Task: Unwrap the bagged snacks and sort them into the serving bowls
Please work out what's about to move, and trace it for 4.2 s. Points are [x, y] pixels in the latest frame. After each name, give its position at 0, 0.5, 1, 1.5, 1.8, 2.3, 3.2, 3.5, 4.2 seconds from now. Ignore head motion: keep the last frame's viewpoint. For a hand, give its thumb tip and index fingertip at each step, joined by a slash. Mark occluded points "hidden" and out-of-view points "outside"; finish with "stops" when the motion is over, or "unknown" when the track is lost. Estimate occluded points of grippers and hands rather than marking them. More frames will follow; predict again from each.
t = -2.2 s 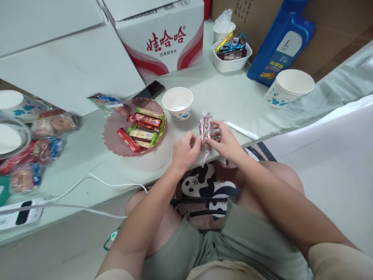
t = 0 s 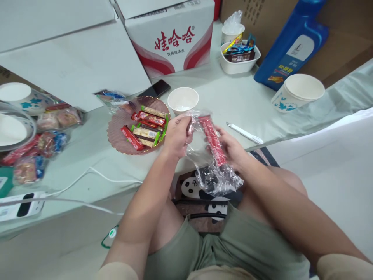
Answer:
bunch of red snack bars: [213, 141] [211, 142] [213, 131] [194, 143] [184, 142] [189, 148] [135, 129] stops
clear plastic wrap: [210, 159] [206, 152] [203, 137] [185, 139] [164, 131] [131, 151] [63, 178] [77, 169] [109, 167]
left hand: [195, 110]/[190, 125] [188, 94]/[190, 118] [190, 102]/[186, 118] [177, 92]/[169, 116] [110, 77]/[141, 114] [20, 99]/[73, 124] outside outside outside/[47, 161]
right hand: [213, 141]/[209, 129] [207, 138]/[202, 134] [219, 123]/[212, 128] [198, 129]/[191, 134] [190, 136]/[188, 133] [179, 140]/[185, 134] [135, 155]/[109, 136] [141, 159]/[136, 159] [163, 157]/[172, 138]

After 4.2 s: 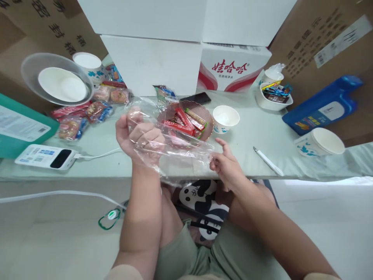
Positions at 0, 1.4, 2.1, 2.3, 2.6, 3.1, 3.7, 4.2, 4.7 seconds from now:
clear plastic wrap: [172, 148] [255, 179] [229, 154] [228, 157] [225, 159] [220, 169] [234, 153] [229, 155] [227, 185]
left hand: [122, 104]/[140, 127] [245, 192]/[243, 162] [198, 126]/[196, 137] [206, 142]/[194, 150] [196, 132]/[185, 145] [199, 152]/[190, 156] [194, 131]/[191, 143] [207, 138]/[197, 114] unknown
right hand: [210, 155]/[214, 142] [258, 141]/[260, 145] [276, 145]/[267, 160] [279, 144]/[268, 157] [272, 155]/[265, 152] [249, 163]/[244, 156] [271, 170]/[280, 154] [273, 171]/[287, 152] [232, 167]/[230, 152]

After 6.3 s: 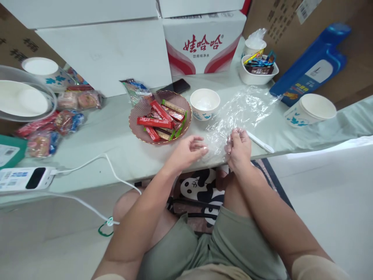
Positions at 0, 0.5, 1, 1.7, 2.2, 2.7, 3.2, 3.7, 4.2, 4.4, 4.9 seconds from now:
clear plastic wrap: [236, 122] [214, 141] [211, 165] [214, 149] [217, 154] [227, 144] [211, 144] [204, 104] [200, 104] stops
wrapped blue snack pack: [135, 85] [135, 85] [135, 85] [135, 85] [135, 85] [135, 85] [135, 85] [135, 85] [135, 85] [135, 85] [116, 51]
wrapped green and white cracker packets: [136, 95] [136, 95] [136, 95] [136, 95] [136, 95] [136, 95] [136, 95] [136, 95] [136, 95] [136, 95] [113, 71]
left hand: [208, 148]/[204, 143] [206, 148]/[205, 143] [192, 145]/[196, 150] [210, 150]/[207, 148] [201, 145]/[201, 150] [215, 156]/[215, 146] [213, 149]/[212, 145] [119, 122]/[115, 120] [96, 121]/[93, 124] [82, 113]/[110, 127] [79, 113]/[110, 127]
right hand: [231, 127]/[235, 132] [216, 140]/[218, 140] [223, 147]/[219, 151] [217, 150]/[220, 148] [232, 143]/[229, 150] [225, 149]/[230, 150] [210, 152]/[213, 140] [204, 101]/[209, 87] [190, 89]/[193, 91] [140, 87]/[141, 75] [127, 68]/[116, 53]

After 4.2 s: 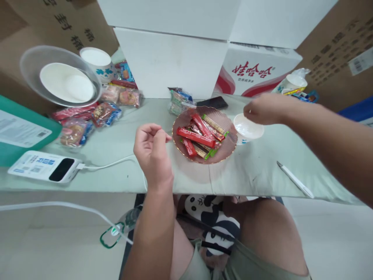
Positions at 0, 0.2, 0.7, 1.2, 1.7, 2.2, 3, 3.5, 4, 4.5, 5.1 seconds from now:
wrapped blue snack pack: [182, 95] [182, 95] [188, 62] [236, 159] [239, 152] [242, 160] [239, 161] [241, 140] [142, 114] [158, 117] [158, 117]
wrapped green and white cracker packets: [180, 105] [180, 105] [178, 79] [235, 177] [242, 170] [282, 178] [265, 174] [294, 174] [272, 173] [254, 157] [254, 165]
white utility knife: [295, 180] [295, 180] [293, 177] [290, 175] [288, 173] [327, 170] [289, 164] [327, 160] [295, 164] [279, 160] [311, 182]
left hand: [163, 129]/[161, 131] [157, 118]/[174, 138] [158, 119]/[176, 138] [241, 172]/[234, 157] [252, 171]/[237, 146] [240, 156]/[246, 156] [244, 159]/[269, 180] [255, 162]/[250, 154] [129, 114]/[149, 123] [171, 132]/[167, 134] [254, 166]/[245, 154]
right hand: [241, 111]/[247, 114] [196, 98]/[197, 87] [193, 79]/[188, 63] [275, 189]/[275, 176] [291, 177]/[288, 174] [304, 179]/[300, 181] [277, 172]/[270, 165] [292, 171]/[295, 161] [273, 171]/[278, 165] [267, 161]/[266, 158] [293, 181]/[290, 181]

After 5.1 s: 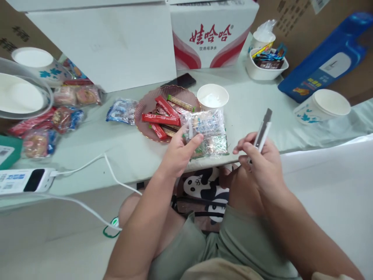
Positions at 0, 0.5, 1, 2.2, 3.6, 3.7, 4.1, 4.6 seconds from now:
wrapped green and white cracker packets: [207, 134] [208, 132] [205, 136] [207, 128] [241, 142] [245, 140] stops
white utility knife: [262, 136] [234, 139] [220, 134] [287, 124] stops
left hand: [204, 133]/[200, 126] [203, 128]/[203, 129] [193, 123]/[197, 129] [209, 130]/[204, 129] [212, 141]/[210, 144] [208, 141]/[206, 144] [218, 138]/[207, 131] [208, 139]/[208, 143]
right hand: [242, 139]/[244, 140] [234, 144]/[227, 142] [231, 139]/[225, 136] [238, 126]/[239, 131] [255, 132]/[257, 137] [259, 133]/[260, 137] [264, 134]/[263, 124] [255, 139]/[251, 140]

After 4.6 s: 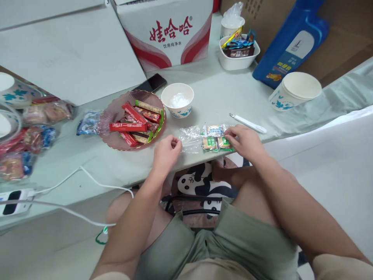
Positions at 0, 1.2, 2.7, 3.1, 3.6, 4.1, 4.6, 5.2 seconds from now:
left hand: [179, 143]/[179, 146] [190, 135]/[193, 139] [189, 128]/[188, 132] [189, 136]/[189, 119] [179, 144]/[189, 125] [183, 139]/[179, 122] [182, 143]/[182, 124] [183, 139]/[185, 124]
right hand: [226, 136]/[223, 137] [215, 153]/[205, 151] [222, 154]/[221, 160] [240, 135]/[233, 122] [241, 132]/[237, 131] [229, 135]/[225, 126] [235, 130]/[233, 131] [246, 118]/[243, 127]

